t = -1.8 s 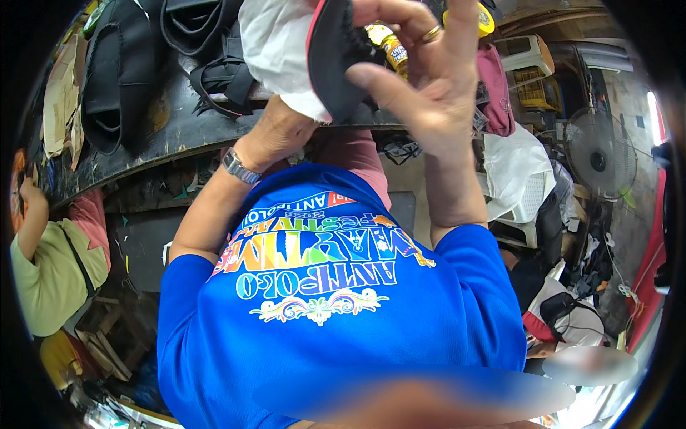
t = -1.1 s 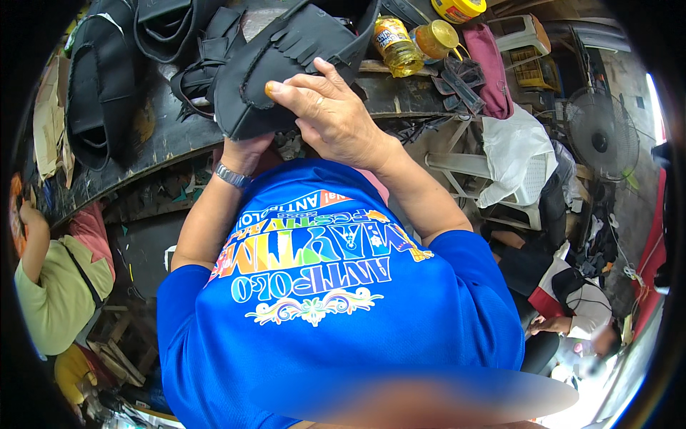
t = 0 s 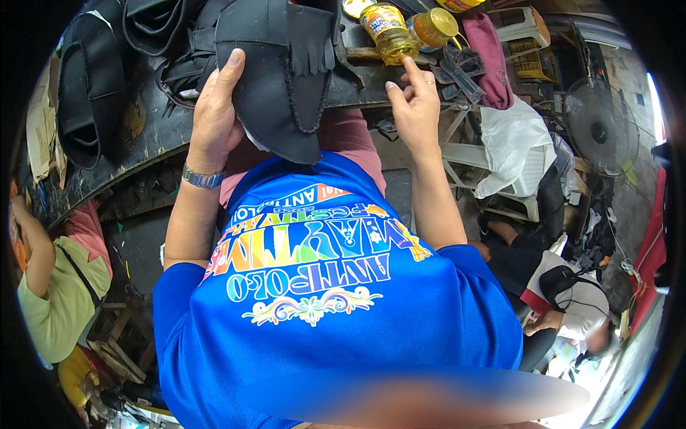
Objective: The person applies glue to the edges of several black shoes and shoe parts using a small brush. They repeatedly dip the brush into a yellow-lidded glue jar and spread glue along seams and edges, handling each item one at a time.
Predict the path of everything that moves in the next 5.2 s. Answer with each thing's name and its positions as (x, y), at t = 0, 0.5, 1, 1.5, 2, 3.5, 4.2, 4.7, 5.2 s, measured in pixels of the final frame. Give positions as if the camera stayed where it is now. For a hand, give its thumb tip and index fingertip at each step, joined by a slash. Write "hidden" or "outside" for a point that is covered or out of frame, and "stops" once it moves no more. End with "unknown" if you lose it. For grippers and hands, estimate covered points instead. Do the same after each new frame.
black fringed shoe upper: (277, 73) (291, 71) (295, 76) (299, 83) (297, 91) (294, 62) outside outside outside
left hand: (234, 56)/(261, 48) (240, 41)/(272, 38) (262, 43)/(293, 39) (266, 42)/(298, 43) (267, 44)/(298, 46) (237, 37)/(268, 29) (277, 65)/(282, 47) (291, 85)/(294, 75) (293, 86)/(295, 75)
right hand: (387, 86)/(401, 58) (416, 84)/(407, 67) (344, 47)/(314, 33) (350, 54)/(310, 36) (347, 72)/(309, 55) outside unknown

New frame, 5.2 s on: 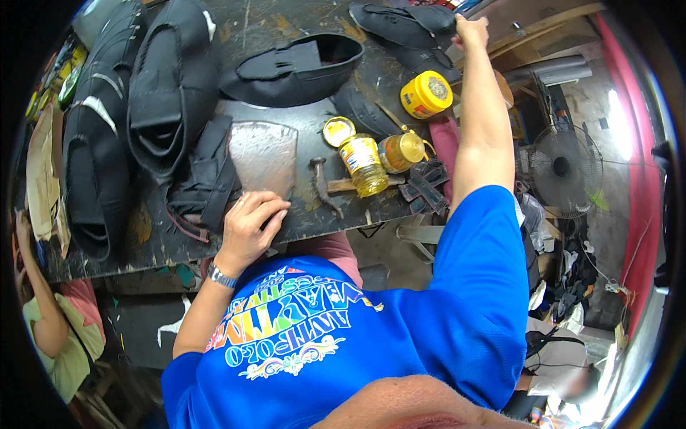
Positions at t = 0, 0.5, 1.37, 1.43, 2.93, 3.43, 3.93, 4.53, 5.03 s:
black fringed shoe upper: (292, 72) (291, 71) (280, 249) (282, 247) (297, 245) (295, 258) (294, 260) stops
left hand: (281, 214)/(283, 206) (282, 208)/(282, 202) (209, 204)/(251, 196) (222, 206)/(248, 195) (267, 199)/(291, 199) (279, 209)/(299, 206) (275, 208)/(293, 204) (275, 207)/(293, 203) (271, 202)/(289, 196)
right hand: (454, 17)/(481, 21) (354, 56)/(333, 21) (375, 177)/(333, 131) (377, 176)/(351, 132) (350, 236)/(336, 228) (337, 217)/(309, 207) (334, 228)/(305, 224) (335, 225)/(310, 233) (338, 220)/(311, 229)

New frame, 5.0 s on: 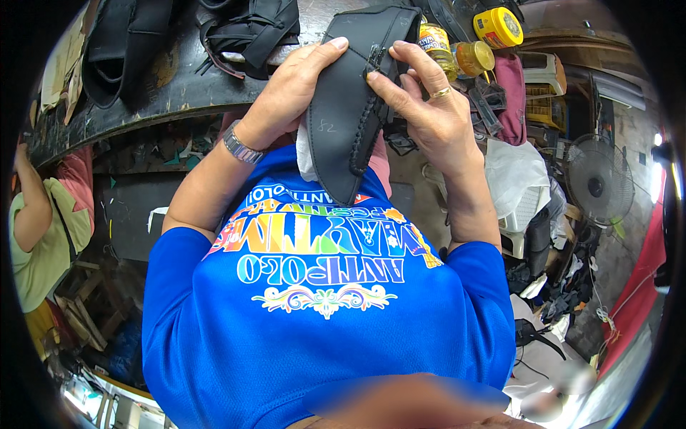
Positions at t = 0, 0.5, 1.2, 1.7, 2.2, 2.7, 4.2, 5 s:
black fringed shoe upper: (347, 102) (341, 38) (326, 71) (324, 79) (336, 84) (349, 86) (351, 102) (352, 100)
left hand: (339, 41)/(354, 51) (332, 49)/(348, 33) (264, 23)/(314, 26) (294, 51)/(316, 48) (305, 40)/(337, 48) (328, 55)/(350, 59) (337, 63)/(354, 73) (333, 54)/(353, 64)
right hand: (405, 86)/(377, 80) (502, 58)/(580, 7) (391, 144)/(401, 82) (413, 109)/(434, 82) (443, 109)/(440, 95) (398, 78)/(379, 55) (407, 85)/(389, 70) (403, 100)/(387, 85)

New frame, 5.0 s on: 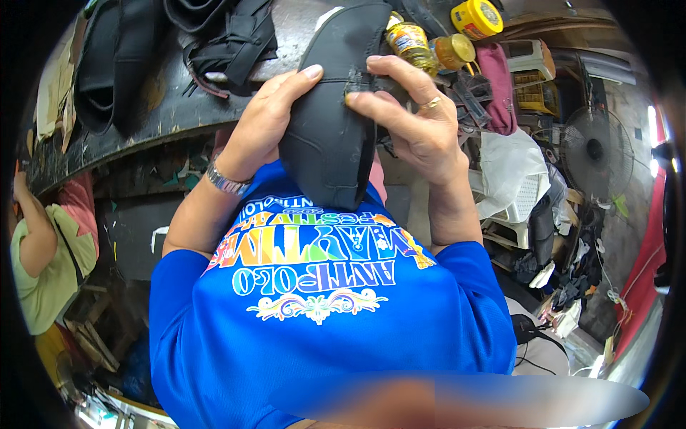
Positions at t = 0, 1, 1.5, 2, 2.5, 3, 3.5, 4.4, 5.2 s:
black fringed shoe upper: (334, 107) (447, 1) outside outside outside outside outside stops
open glue jar with yellow label: (412, 47) (412, 47) (412, 47) (412, 47) (412, 47) (412, 47) (412, 47) (426, 60) (423, 60)
left hand: (307, 64)/(330, 72) (213, 1)/outside (309, 95)/(317, 87) (302, 99)/(311, 91) (298, 102)/(309, 92) (298, 101)/(310, 91) (312, 102)/(317, 91) (398, 58)/(439, 45) (401, 64)/(429, 43)
right hand: (381, 101)/(361, 89) (492, 15)/outside outside/(553, 1) (511, 12)/(518, 14) (521, 11)/(538, 16) (499, 18)/(507, 26) (528, 33)/(545, 36) (397, 103)/(414, 80) (422, 107)/(418, 82)

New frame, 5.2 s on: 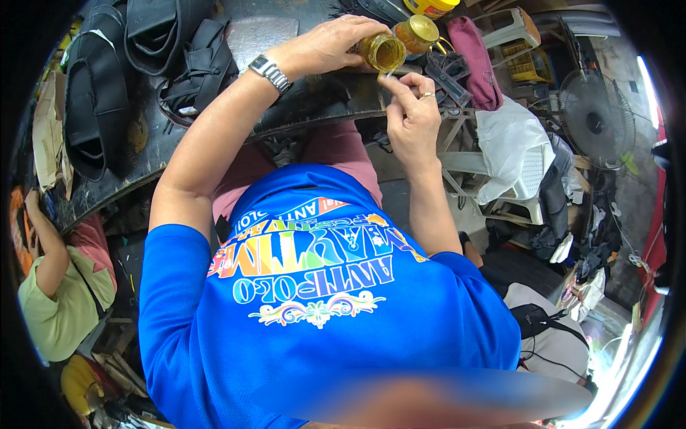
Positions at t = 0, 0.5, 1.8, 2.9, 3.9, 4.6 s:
open glue jar with yellow label: (381, 50) (351, 26) (329, 22) (354, 50) stops
left hand: (366, 59)/(390, 31) (343, 46)/(347, 4) (325, 44)/outside (334, 55)/(368, 32) (245, 89)/(247, 67) (163, 130)/(153, 113)
right hand: (394, 98)/(383, 74) (377, 68)/(415, 27) (331, 37)/outside (428, 37)/(455, 18) (398, 85)/(442, 56) (240, 81)/(198, 58)

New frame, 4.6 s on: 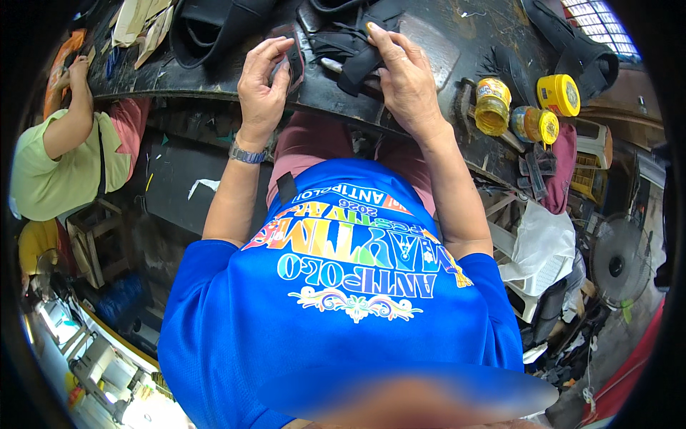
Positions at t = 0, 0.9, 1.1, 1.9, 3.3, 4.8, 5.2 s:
bundle of black straps: (352, 45) (355, 47) (358, 51) (376, 77) (361, 30) stops
stack of black strips: (514, 71) (514, 71) (514, 71) hidden (520, 45) (456, 62) (456, 69)
single black strap: (294, 64) (280, 61) (273, 51) hidden hidden hidden hidden
left hand: (288, 63)/(290, 41) (259, 56)/(265, 42) (245, 55)/(248, 39) (377, 49)/(382, 39) (406, 96)/(421, 86) (451, 57)/(436, 34) (456, 9)/(456, 2)
right hand: (388, 69)/(374, 26) (400, 62)/(412, 28) (400, 68)/(412, 29) (490, 85)/(513, 54) (515, 66)/(519, 16) (471, 152)/(488, 123) (460, 144)/(484, 117)

